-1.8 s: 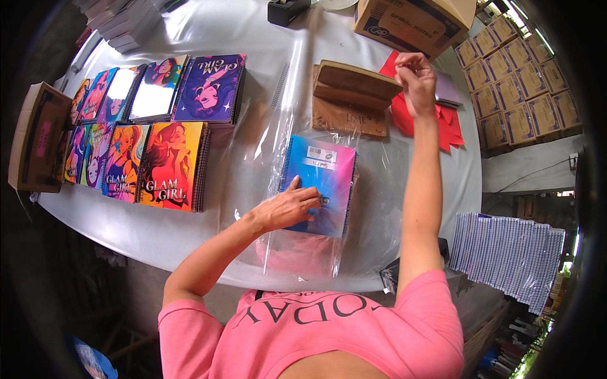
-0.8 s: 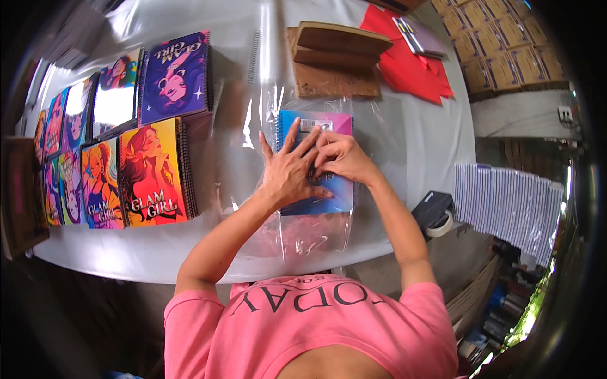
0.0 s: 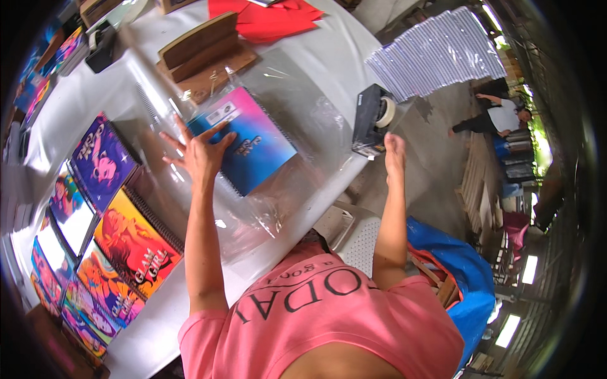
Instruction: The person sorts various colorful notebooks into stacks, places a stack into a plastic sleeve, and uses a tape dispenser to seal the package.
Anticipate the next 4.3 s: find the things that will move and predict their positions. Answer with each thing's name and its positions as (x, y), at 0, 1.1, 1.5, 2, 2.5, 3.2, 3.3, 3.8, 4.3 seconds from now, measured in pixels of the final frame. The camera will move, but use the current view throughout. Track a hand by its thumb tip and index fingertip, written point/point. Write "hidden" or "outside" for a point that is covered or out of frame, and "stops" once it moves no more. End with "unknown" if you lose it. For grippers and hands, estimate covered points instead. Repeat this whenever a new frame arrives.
plastic-wrapped stack of spiral notebooks: (243, 141) (245, 140) (248, 138) (268, 135) (260, 146) (267, 157) (268, 162) (274, 168) (273, 171)
left hand: (232, 138)/(219, 124) (251, 149)/(225, 124) (248, 149)/(201, 131) (275, 199)/(195, 165) (270, 170)/(199, 142) (295, 205)/(188, 155) (291, 215)/(190, 163) (238, 185)/(128, 161) (203, 203)/(163, 126)
right hand: (384, 134)/(391, 135) (235, 140)/(230, 89) (265, 132)/(278, 94) (291, 152)/(286, 109) (322, 108)/(303, 61) (346, 115)/(280, 89) (346, 120)/(281, 91) (343, 114)/(331, 50) (324, 99)/(329, 42)

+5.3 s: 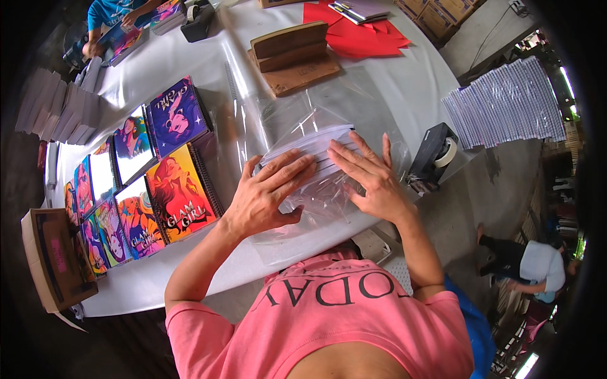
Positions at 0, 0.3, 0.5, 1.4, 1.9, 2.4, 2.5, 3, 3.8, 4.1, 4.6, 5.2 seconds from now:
plastic-wrapped stack of spiral notebooks: (311, 158) (314, 153) (317, 156) (316, 158) (317, 156) (312, 159) (313, 160) (313, 159) (315, 158) (318, 156) (325, 151) (316, 152)
left hand: (294, 207)/(313, 168) (307, 227)/(326, 160) (295, 225)/(321, 157) (278, 221)/(327, 169) (312, 183)/(322, 170) (300, 160)/(289, 150) (291, 143)/(287, 139) (266, 69)/(251, 48) (302, 182)/(317, 174) (308, 181)/(319, 172) (305, 178)/(343, 165) (308, 175)/(313, 143)
right hand: (352, 187)/(331, 154) (361, 186)/(338, 150) (451, 166)/(460, 165) (353, 156)/(344, 89) (366, 180)/(348, 148) (330, 164)/(328, 141) (326, 149)/(325, 105) (325, 143)/(317, 134) (416, 169)/(415, 154) (439, 169)/(429, 173) (445, 187)/(439, 181) (383, 178)/(367, 185)

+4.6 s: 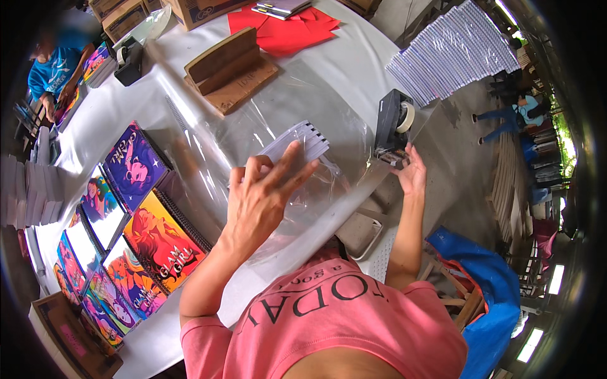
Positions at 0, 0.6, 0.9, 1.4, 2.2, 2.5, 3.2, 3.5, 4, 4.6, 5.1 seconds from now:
plastic-wrapped stack of spiral notebooks: (286, 156) (278, 161) (280, 166) (274, 172) (274, 183) (273, 188) (269, 178) (269, 174) (276, 175) (280, 172) (282, 177)
left hand: (276, 189)/(309, 165) (278, 185)/(272, 154) (282, 187)/(283, 159) (304, 177)/(295, 118) (278, 209)/(226, 179) (298, 230)/(282, 230) (270, 247)/(240, 199) (268, 232)/(282, 176) (255, 242)/(289, 180) (251, 243)/(294, 180) (244, 239)/(294, 179)
right hand: (414, 150)/(406, 145) (352, 164)/(338, 176) (292, 181)/(293, 201) (268, 233)/(282, 240) (325, 195)/(311, 137) (350, 174)/(350, 143) (316, 214)/(281, 195) (332, 187)/(308, 167) (393, 101)/(394, 94) (397, 158)/(394, 158) (277, 162)/(250, 91)

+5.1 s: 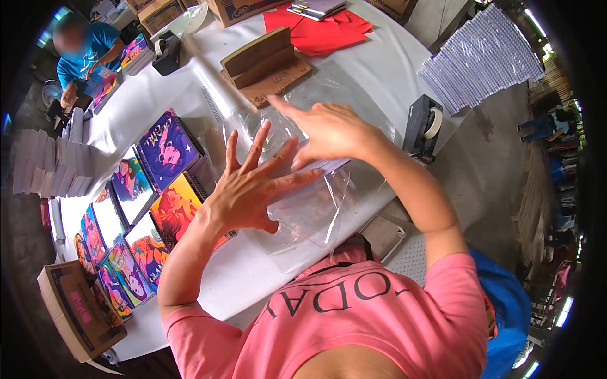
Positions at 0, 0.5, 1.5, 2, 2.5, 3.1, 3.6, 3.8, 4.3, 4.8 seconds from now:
plastic-wrapped stack of spiral notebooks: (305, 169) (297, 163) (295, 180) (293, 169) (294, 174) (295, 164) (296, 164) (296, 165) (289, 167) (280, 175)
left hand: (264, 225)/(316, 172) (294, 212)/(317, 168) (282, 157)/(272, 146) (283, 154)/(276, 153) (293, 169)/(285, 133) (286, 192)/(300, 185) (288, 198)/(297, 187) (289, 194)/(298, 185) (282, 204)/(285, 187) (201, 162)/(198, 145)
right hand: (301, 155)/(279, 87) (312, 181)/(309, 171) (300, 147)/(293, 95) (282, 112)/(264, 112) (303, 147)/(301, 146) (432, 143)/(425, 151) (420, 168)/(415, 167) (421, 177)/(421, 177) (291, 183)/(297, 204) (357, 145)/(349, 165)

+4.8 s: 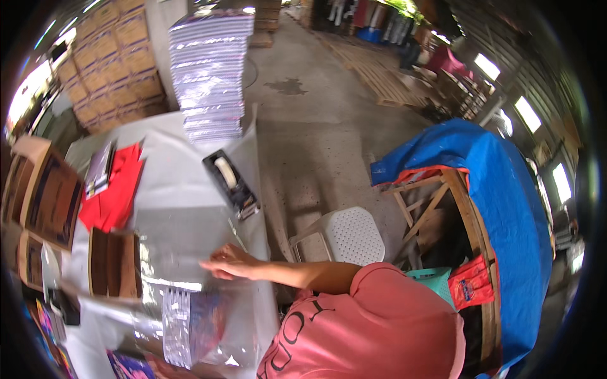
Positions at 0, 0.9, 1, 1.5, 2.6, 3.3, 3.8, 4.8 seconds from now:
plastic-wrapped stack of spiral notebooks: (193, 327) outside outside (229, 11) (211, 16) (218, 15) (218, 15) hidden
left hand: (150, 364)/(139, 354) outside outside (157, 33)/(152, 34) (148, 63)/(142, 67) (135, 73)/(129, 73) unknown
right hand: (202, 265)/(217, 277) outside outside outside/(245, 8) (255, 21)/(237, 28) (262, 24)/(258, 28) (210, 326)/(186, 323) outside

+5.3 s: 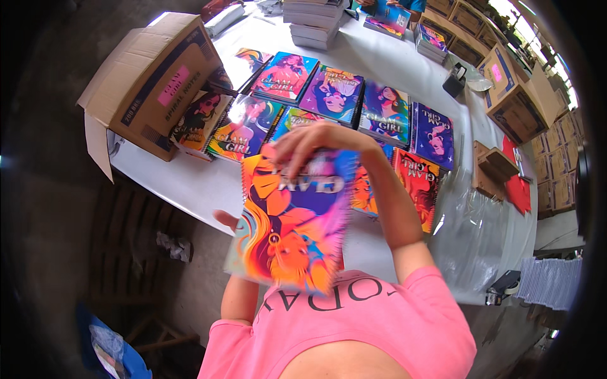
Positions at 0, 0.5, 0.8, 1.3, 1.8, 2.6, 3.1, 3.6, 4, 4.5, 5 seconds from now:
orange-haired Glam Girl notebook: (292, 218) (198, 187) (207, 196) (179, 203) (177, 203) hidden hidden hidden hidden hidden hidden
purple-haired green Glam Girl notebook: (294, 123) (320, 134) (225, 194) (199, 206) hidden hidden hidden hidden hidden hidden hidden
navy and yellow Glam Girl notebook: (244, 129) (244, 129) (244, 129) (196, 146) (182, 202) (245, 170) (270, 145) hidden hidden hidden hidden
dark-haired cream Glam Girl notebook: (200, 119) (200, 119) (200, 119) (200, 119) (209, 120) (210, 166) hidden hidden hidden hidden hidden
orange and maroon Glam Girl notebook: (245, 68) (245, 68) (245, 68) (245, 68) (245, 68) (253, 66) (234, 159) (214, 178) hidden hidden hidden
pink and cyan Glam Girl notebook: (285, 77) (285, 77) (285, 77) (285, 77) (285, 77) (285, 77) (285, 77) (229, 117) (235, 137) hidden hidden
lavender Glam Girl notebook: (332, 93) (332, 93) (332, 93) (332, 93) (332, 93) (332, 93) (332, 93) (332, 93) (346, 104) (281, 128) (296, 161)
teal and blue Glam Girl notebook: (385, 112) (385, 112) (385, 112) (385, 112) (385, 112) (385, 112) (385, 112) (385, 112) (385, 112) (385, 112) (380, 88)
left hand: (247, 223)/(266, 182) (194, 193)/(215, 188) (180, 179)/(211, 172) (170, 210)/(187, 190) (158, 209)/(171, 192) (179, 175)/(198, 165) (196, 163)/(215, 150) (195, 146)/(221, 133) (210, 155)/(234, 137) (232, 151)/(263, 128) (259, 186)/(279, 163)
right hand: (310, 164)/(288, 161) (298, 176)/(307, 152) (233, 129)/(233, 113) (213, 149)/(204, 146) (202, 143)/(204, 128) (231, 83)/(234, 69) (252, 98)/(247, 84) (226, 141)/(222, 125) (352, 108)/(379, 107) (318, 118)/(337, 116) (385, 121)/(386, 105)

